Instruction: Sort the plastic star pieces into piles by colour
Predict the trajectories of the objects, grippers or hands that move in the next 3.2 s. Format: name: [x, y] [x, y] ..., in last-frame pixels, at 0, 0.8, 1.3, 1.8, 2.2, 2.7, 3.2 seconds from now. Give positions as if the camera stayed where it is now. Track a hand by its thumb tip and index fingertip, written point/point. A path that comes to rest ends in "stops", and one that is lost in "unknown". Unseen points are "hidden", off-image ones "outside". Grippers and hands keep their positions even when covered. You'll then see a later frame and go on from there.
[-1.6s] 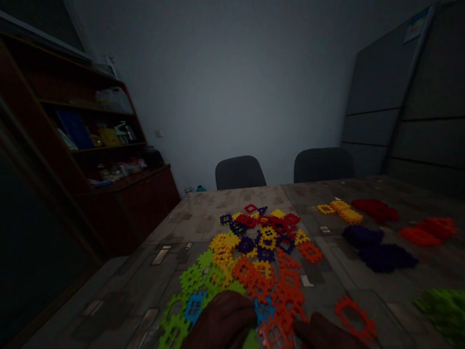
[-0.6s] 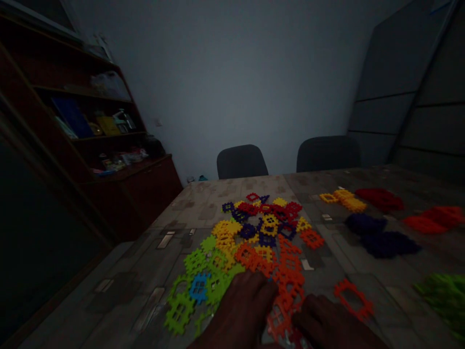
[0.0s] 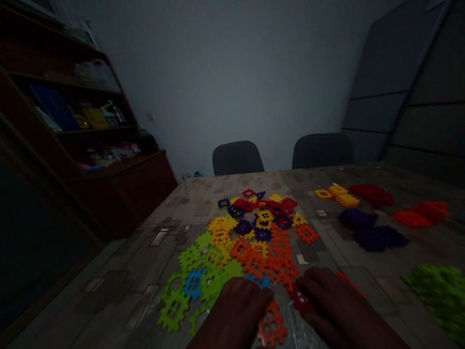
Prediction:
orange window-pattern star piece: [272, 327] [278, 344] stops
orange window-pattern star piece: [242, 250] [239, 241] [246, 261] [255, 287] [255, 297] [254, 298] [280, 341]
left hand: [275, 345]/[274, 301] [252, 282]/[264, 252] [277, 336]/[279, 285] outside/[281, 303] [251, 312]/[255, 278] [247, 319]/[260, 292] outside/[279, 316]
right hand: [309, 308]/[294, 294] [299, 319]/[298, 332] [305, 300]/[299, 308] [306, 302]/[298, 311] [287, 342]/[275, 319] [298, 332]/[284, 318] [306, 310]/[298, 313]

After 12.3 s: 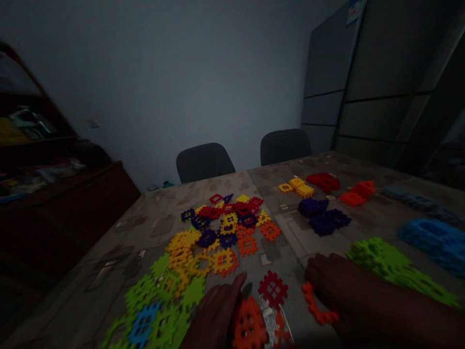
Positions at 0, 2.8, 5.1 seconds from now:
orange window-pattern star piece: [249, 325] [318, 214] [322, 189]
orange open-frame piece: [318, 303] [371, 211] [383, 204]
left hand: [240, 336]/[245, 273] [319, 224]/[315, 192] unknown
right hand: [335, 322]/[308, 286] [346, 199]/[358, 203] [324, 204]/[322, 178]

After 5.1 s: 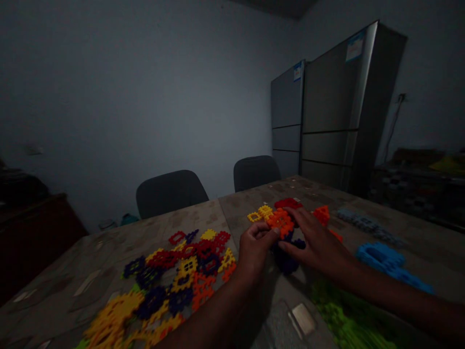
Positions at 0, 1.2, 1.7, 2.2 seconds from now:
orange window-pattern star piece: [280, 223] [303, 205] [306, 214] [310, 223]
right hand: [283, 240]/[281, 210] [299, 208]/[305, 205] unknown

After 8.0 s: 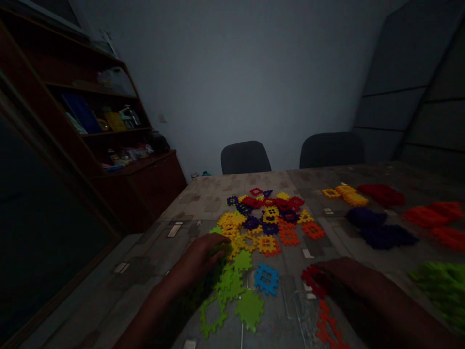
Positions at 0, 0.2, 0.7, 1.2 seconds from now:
left hand: [223, 249]/[229, 244] [209, 246]/[216, 239] [214, 291]/[228, 268] [231, 310]/[239, 272]
right hand: [334, 286]/[311, 278] [330, 298]/[309, 295] [304, 306]/[286, 302] [271, 344]/[256, 326]

